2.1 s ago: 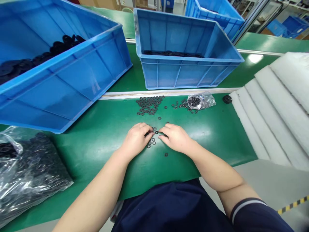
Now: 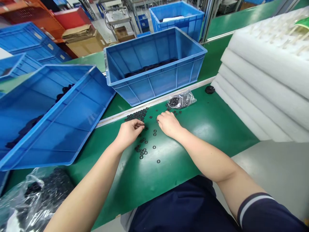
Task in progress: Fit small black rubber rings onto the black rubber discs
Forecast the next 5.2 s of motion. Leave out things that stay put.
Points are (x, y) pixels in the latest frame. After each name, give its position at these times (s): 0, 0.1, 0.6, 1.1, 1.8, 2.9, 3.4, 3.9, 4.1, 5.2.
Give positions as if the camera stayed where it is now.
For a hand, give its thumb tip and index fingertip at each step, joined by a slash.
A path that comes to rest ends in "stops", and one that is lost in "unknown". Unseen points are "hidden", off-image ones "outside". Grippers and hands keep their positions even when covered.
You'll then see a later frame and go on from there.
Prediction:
left hand: (145, 127)/(145, 125) (143, 130)/(144, 129) (141, 131)/(141, 131) (141, 126)/(141, 128) (138, 128)/(140, 128) (151, 133)/(151, 133) (145, 129)/(145, 129) (146, 127)/(147, 130) (147, 130)/(148, 130) (155, 138)/(154, 136)
right hand: (160, 122)/(159, 122) (160, 126)/(158, 126) (152, 131)/(154, 131) (163, 123)/(162, 121) (167, 118)/(167, 117) (167, 120)/(167, 121) (155, 131)/(156, 132) (155, 133)/(156, 133) (155, 137)/(157, 136) (166, 118)/(164, 118)

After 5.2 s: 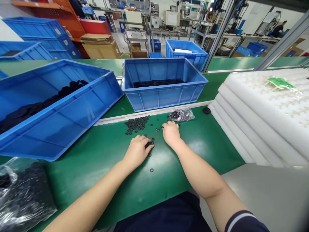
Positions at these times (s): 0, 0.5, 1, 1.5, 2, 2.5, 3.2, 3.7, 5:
black rubber disc with hole: hidden hidden hidden hidden (122, 144) (126, 144) (134, 141) (137, 141) hidden
small black rubber rings: hidden hidden hidden hidden (165, 135) (163, 136) (161, 139) (154, 141) (158, 130)
left hand: (152, 146)/(151, 144) (152, 144)/(151, 143) (148, 125)/(149, 125) (146, 126)/(146, 129) (128, 144)/(129, 145) (131, 143)/(131, 142) (138, 140)/(139, 141) (138, 140)/(139, 142) (154, 136)/(139, 119)
right hand: (165, 128)/(163, 128) (167, 128)/(165, 128) (166, 130)/(165, 128) (165, 134)/(163, 134) (166, 139)/(163, 137) (163, 138)/(161, 139) (161, 141)/(159, 142) (153, 143)/(152, 144) (156, 131)/(157, 129)

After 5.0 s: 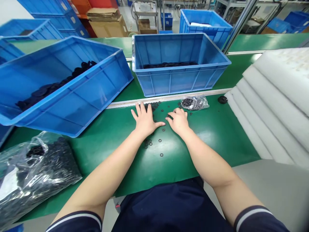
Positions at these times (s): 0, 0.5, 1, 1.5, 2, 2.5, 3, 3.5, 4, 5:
small black rubber rings: (168, 117) (172, 115) (172, 115) (178, 115) (174, 118) (160, 126) (160, 126) (168, 122) (176, 119) (180, 115)
left hand: (164, 122)/(150, 104) (163, 119)/(150, 99) (153, 136)/(150, 130) (147, 135)/(145, 132) (144, 138)/(146, 137) (146, 138)/(147, 134) (149, 132)/(150, 131) (148, 133)/(147, 129) (145, 137)/(143, 136) (143, 136)/(139, 138)
right hand: (167, 117)/(168, 115) (172, 115)/(171, 113) (173, 116)/(170, 116) (175, 116)/(175, 114) (172, 119)/(171, 120) (159, 127)/(158, 127) (159, 125)/(158, 127) (167, 124)/(168, 120) (176, 121)/(175, 121) (179, 115)/(177, 115)

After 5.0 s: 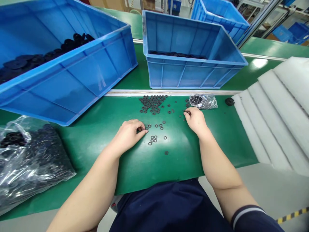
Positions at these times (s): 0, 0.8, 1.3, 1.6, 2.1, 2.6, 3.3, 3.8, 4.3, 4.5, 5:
small black rubber rings: (186, 112) (170, 123) (163, 126) (162, 127) (161, 127) (162, 127) (180, 116) (161, 124) (169, 121) (184, 118) (183, 120)
left hand: (147, 131)/(143, 133) (147, 125)/(145, 127) (144, 122)/(143, 124) (144, 122)/(143, 124) (144, 122)/(143, 124) (144, 122)/(143, 124) (162, 140)/(163, 129) (157, 132)/(155, 119) (159, 136)/(160, 123) (163, 141)/(163, 125) (161, 139)/(161, 124)
right hand: (186, 113)/(184, 113) (169, 124)/(167, 124) (163, 128)/(162, 128) (162, 128)/(160, 129) (162, 129)/(159, 128) (164, 128)/(162, 127) (180, 117)/(178, 117) (162, 124)/(161, 125) (169, 122)/(167, 122) (182, 120)/(181, 119) (183, 122)/(181, 121)

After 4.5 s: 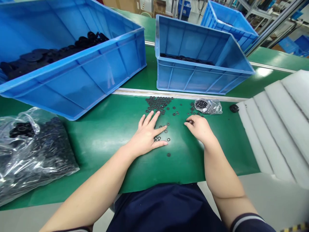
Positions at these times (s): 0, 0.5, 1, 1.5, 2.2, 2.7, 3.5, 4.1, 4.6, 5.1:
small black rubber rings: (189, 122) (188, 123) (184, 122) (170, 124) (189, 115) (196, 114) (194, 113) (185, 117) (187, 118) (188, 120)
left hand: (166, 143)/(167, 127) (165, 141)/(165, 126) (164, 136)/(162, 118) (163, 131)/(163, 123) (151, 122)/(150, 122) (153, 125)/(152, 125) (150, 124)/(151, 124) (144, 133)/(151, 123) (159, 130)/(160, 122) (170, 151)/(167, 153)
right hand: (186, 123)/(185, 123) (187, 126)/(185, 124) (183, 123)/(181, 124) (171, 125)/(169, 127) (188, 117)/(187, 113) (196, 115)/(195, 113) (195, 114)/(193, 114) (186, 118)/(183, 119) (187, 119)/(186, 118) (188, 121)/(186, 120)

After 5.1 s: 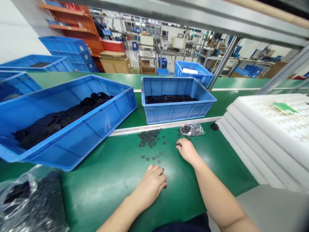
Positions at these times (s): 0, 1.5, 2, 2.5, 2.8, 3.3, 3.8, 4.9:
small black rubber rings: (178, 145) (175, 144) (156, 156) (152, 157) (151, 159) hidden hidden hidden
left hand: (165, 181)/(162, 184) (142, 160)/(142, 161) (145, 160)/(145, 161) (148, 157)/(148, 159) (148, 157)/(149, 159) (149, 157)/(149, 160) (145, 164)/(149, 160) (152, 173)/(150, 174)
right hand: (178, 146)/(176, 145) (175, 145)/(173, 145) (156, 157)/(156, 156) (152, 159)/(153, 159) (151, 161)/(153, 161) (153, 165)/(151, 160) (159, 160)/(155, 154) (176, 141)/(178, 135)

